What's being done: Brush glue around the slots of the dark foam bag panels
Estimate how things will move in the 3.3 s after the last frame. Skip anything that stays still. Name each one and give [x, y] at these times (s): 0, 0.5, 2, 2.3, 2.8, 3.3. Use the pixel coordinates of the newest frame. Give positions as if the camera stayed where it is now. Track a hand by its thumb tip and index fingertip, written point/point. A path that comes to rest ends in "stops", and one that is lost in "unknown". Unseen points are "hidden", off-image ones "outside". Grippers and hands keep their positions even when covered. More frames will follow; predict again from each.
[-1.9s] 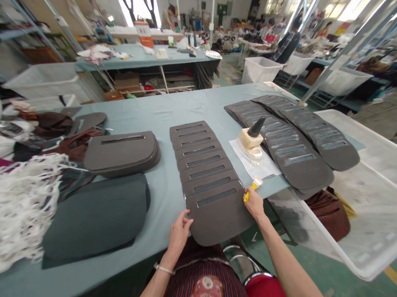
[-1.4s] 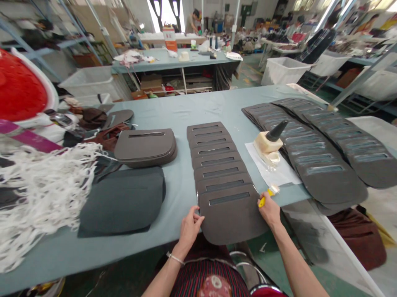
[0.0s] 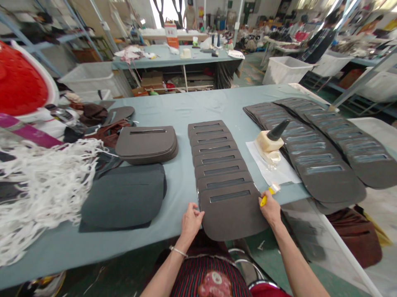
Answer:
yellow-handled glue brush: [269, 194] [269, 193] [270, 194] [270, 194] [228, 199] [248, 195]
left hand: [202, 212]/[198, 209] [203, 211]/[199, 209] [211, 217]/[210, 207] stops
right hand: [261, 198]/[262, 198] [262, 200]/[261, 198] [264, 201]/[263, 198] [263, 201]/[263, 198] [226, 199]/[224, 199] [253, 191]/[251, 193]

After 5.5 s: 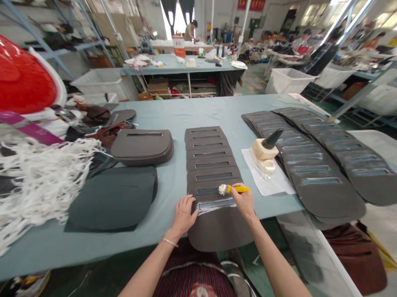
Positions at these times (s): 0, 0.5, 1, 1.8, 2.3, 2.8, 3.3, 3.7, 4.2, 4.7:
yellow-handled glue brush: [234, 189] [230, 189] [207, 191] [217, 191] [196, 197] [202, 200] [200, 199] [200, 195] [205, 213] [214, 211]
left hand: [196, 210]/[196, 201] [196, 211]/[197, 202] [194, 210]/[196, 201] [190, 213]/[194, 205] [192, 217]/[195, 208] stops
right hand: [234, 188]/[233, 189] [229, 188]/[228, 189] [207, 189]/[206, 190] [213, 190]/[213, 190] [202, 197]/[199, 197] [210, 197]/[207, 196] [211, 196]/[209, 196] [210, 192]/[207, 191] [213, 209]/[210, 209] [212, 211]/[209, 211]

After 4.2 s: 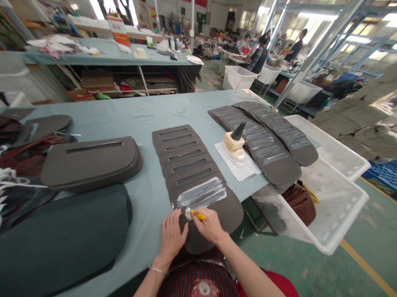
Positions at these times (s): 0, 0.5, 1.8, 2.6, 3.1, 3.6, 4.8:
yellow-handled glue brush: [195, 214] [204, 210] [201, 186] [214, 162] [240, 155] [247, 151] [181, 175]
left hand: [185, 223]/[183, 212] [185, 223]/[182, 211] [179, 210]/[181, 204] [171, 192]/[172, 187] [170, 188]/[168, 186] [160, 189]/[160, 196] [171, 189]/[171, 186]
right hand: [203, 208]/[200, 209] [202, 211]/[200, 212] [202, 187]/[199, 187] [211, 163]/[211, 164] [240, 155]/[239, 156] [246, 150]/[247, 151] [188, 173]/[186, 173]

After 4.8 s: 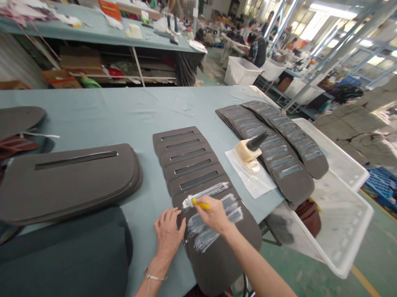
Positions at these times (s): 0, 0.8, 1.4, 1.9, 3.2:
yellow-handled glue brush: [198, 203] [198, 208] [242, 188] [236, 190] [214, 176]
left hand: [183, 218]/[183, 212] [185, 230]/[188, 221] [188, 229]/[188, 221] [186, 229]/[187, 221] [179, 199]/[179, 195]
right hand: [206, 201]/[203, 200] [202, 206]/[200, 207] [237, 189]/[235, 190] [236, 191]/[235, 191] [218, 175]/[216, 174]

